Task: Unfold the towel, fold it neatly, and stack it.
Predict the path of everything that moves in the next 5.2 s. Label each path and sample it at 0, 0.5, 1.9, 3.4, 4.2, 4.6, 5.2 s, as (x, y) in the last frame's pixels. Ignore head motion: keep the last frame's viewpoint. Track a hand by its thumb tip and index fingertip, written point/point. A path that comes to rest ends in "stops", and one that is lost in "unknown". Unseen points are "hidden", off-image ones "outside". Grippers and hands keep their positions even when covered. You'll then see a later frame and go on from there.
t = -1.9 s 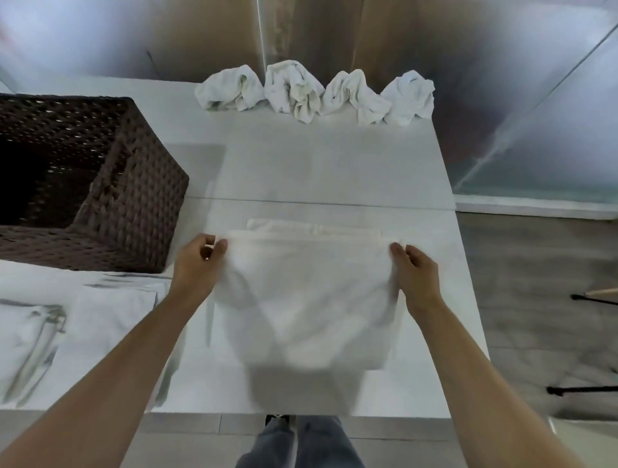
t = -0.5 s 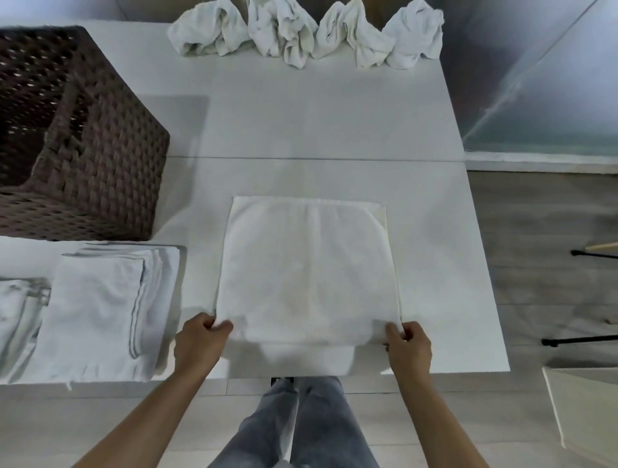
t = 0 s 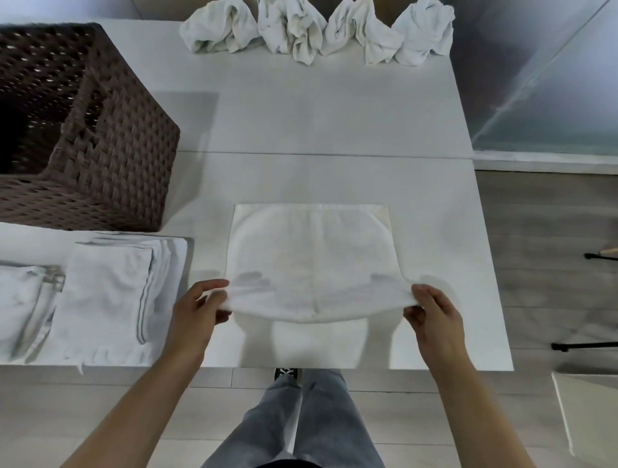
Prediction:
cream towel with a small label: (314, 262) (318, 238) (312, 253) (301, 276) (281, 289) (213, 307) (81, 329)
left hand: (223, 295)/(226, 285) (236, 214)/(235, 218) (289, 328)/(303, 293) (264, 287)/(256, 284) (230, 315)/(232, 306) (149, 340)/(158, 342) outside
right hand: (412, 290)/(413, 289) (404, 207)/(408, 205) (322, 351)/(322, 306) (325, 280)/(338, 269) (308, 296)/(303, 294) (232, 294)/(215, 280) (46, 318)/(45, 313)

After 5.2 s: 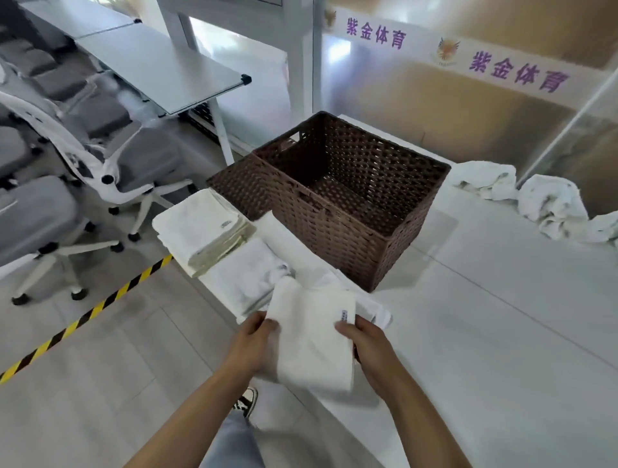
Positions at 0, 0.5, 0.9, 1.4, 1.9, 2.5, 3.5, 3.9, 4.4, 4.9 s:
cream towel with a small label: (311, 335) (248, 301) (262, 282) (260, 278) (246, 268) (246, 268) hidden hidden hidden hidden
left hand: (276, 324)/(280, 324) (215, 265)/(219, 260) (230, 264)/(240, 245) (229, 270)/(243, 258) (259, 261)/(275, 247) (381, 355)/(403, 342) (599, 387)/(609, 375) outside outside (614, 353)/outside
right hand: (335, 325)/(330, 319) (255, 300)/(259, 293) (259, 284)/(283, 279) (254, 289)/(271, 272) (284, 282)/(306, 264) (428, 403)/(468, 386) outside outside outside outside

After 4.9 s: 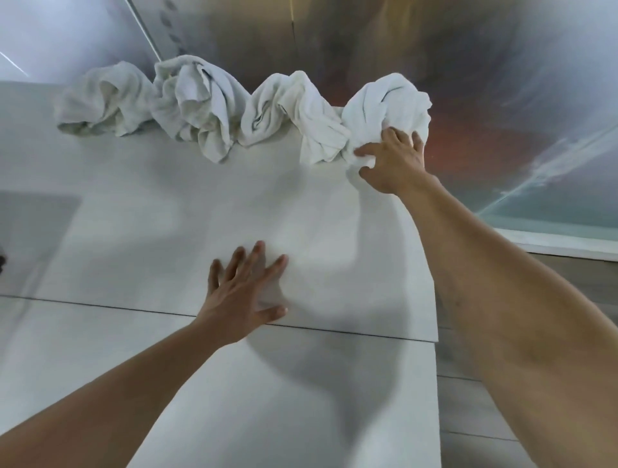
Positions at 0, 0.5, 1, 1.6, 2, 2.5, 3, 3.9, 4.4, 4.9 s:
white towel: (386, 116) (381, 205) (306, 332) outside outside outside hidden hidden hidden hidden
left hand: (285, 306)/(281, 255) (286, 307)/(282, 254) (267, 371)/(257, 349) outside outside outside unknown
right hand: (361, 167)/(358, 153) (356, 258)/(363, 263) (260, 425)/(259, 419) outside outside outside unknown

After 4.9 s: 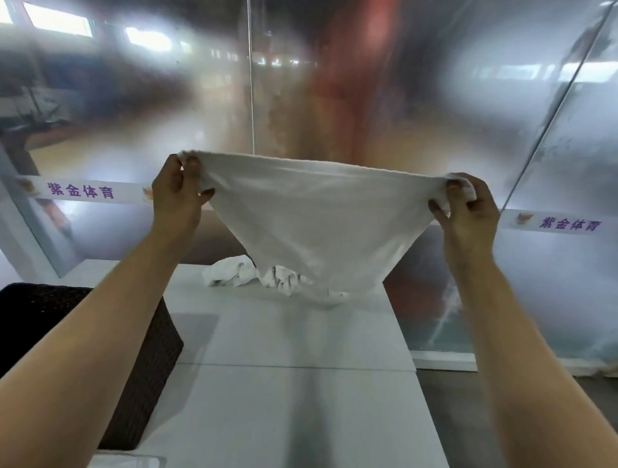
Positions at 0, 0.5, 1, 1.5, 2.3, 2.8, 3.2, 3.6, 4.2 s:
white towel: (319, 222) (282, 396) outside (280, 460) (286, 446) outside outside outside outside
left hand: (196, 161)/(201, 170) (179, 385)/(170, 413) outside (186, 416)/(187, 422) outside/(230, 439) outside outside outside outside
right hand: (449, 187)/(446, 182) (393, 406)/(388, 406) outside (378, 417)/(387, 439) (352, 433)/(350, 411) outside outside outside outside

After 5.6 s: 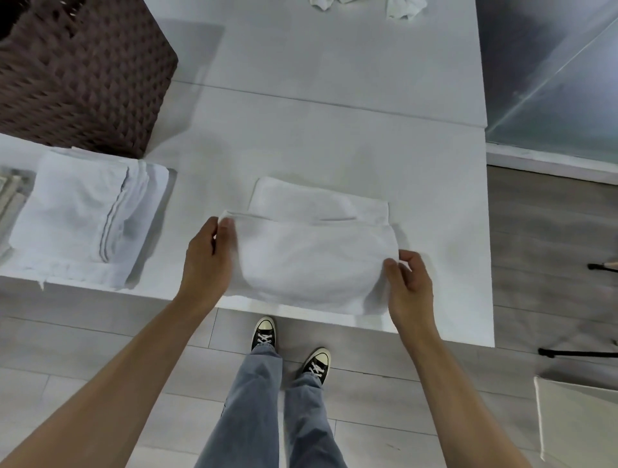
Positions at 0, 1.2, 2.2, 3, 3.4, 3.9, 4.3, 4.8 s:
white towel: (313, 251) (318, 229) (315, 239) (305, 251) (313, 252) (320, 267) (301, 296) (139, 289)
left hand: (228, 219)/(222, 247) (274, 243)/(288, 219) (289, 297)/(296, 283) (253, 226)/(248, 241) (269, 247)/(262, 230) (284, 269)/(263, 260) (254, 311)/(242, 305) (21, 337)/(25, 346)
right hand: (391, 261)/(386, 259) (336, 262)/(348, 236) (335, 287)/(340, 275) (349, 242)/(351, 242) (357, 248)/(359, 255) (359, 273)/(381, 274) (340, 292)/(344, 291) (150, 273)/(162, 256)

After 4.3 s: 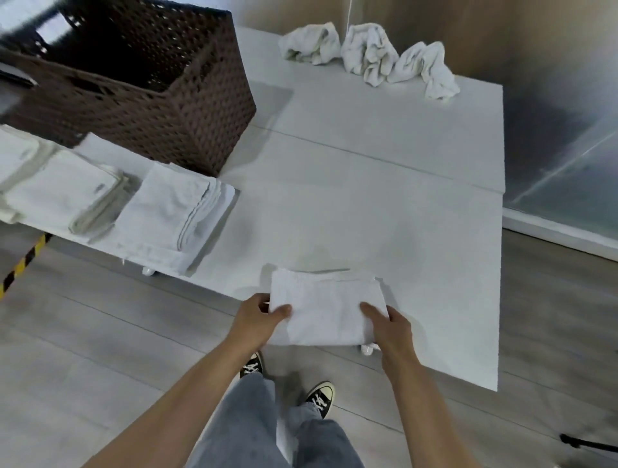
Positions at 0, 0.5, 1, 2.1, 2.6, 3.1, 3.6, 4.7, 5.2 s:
white towel: (325, 308) (206, 272) (89, 254) (9, 165) (7, 161) (4, 156) (4, 156) hidden hidden
left hand: (289, 306)/(279, 301) (136, 283)/(132, 292) outside outside outside outside outside/(12, 106) (275, 137)/(288, 126) (348, 116)/(355, 110)
right hand: (360, 306)/(364, 307) (227, 256)/(236, 247) (85, 221)/(102, 215) (7, 129)/(18, 117) (3, 153)/(4, 138) outside (55, 115)/(67, 92) (339, 166)/(351, 145) (396, 140)/(402, 127)

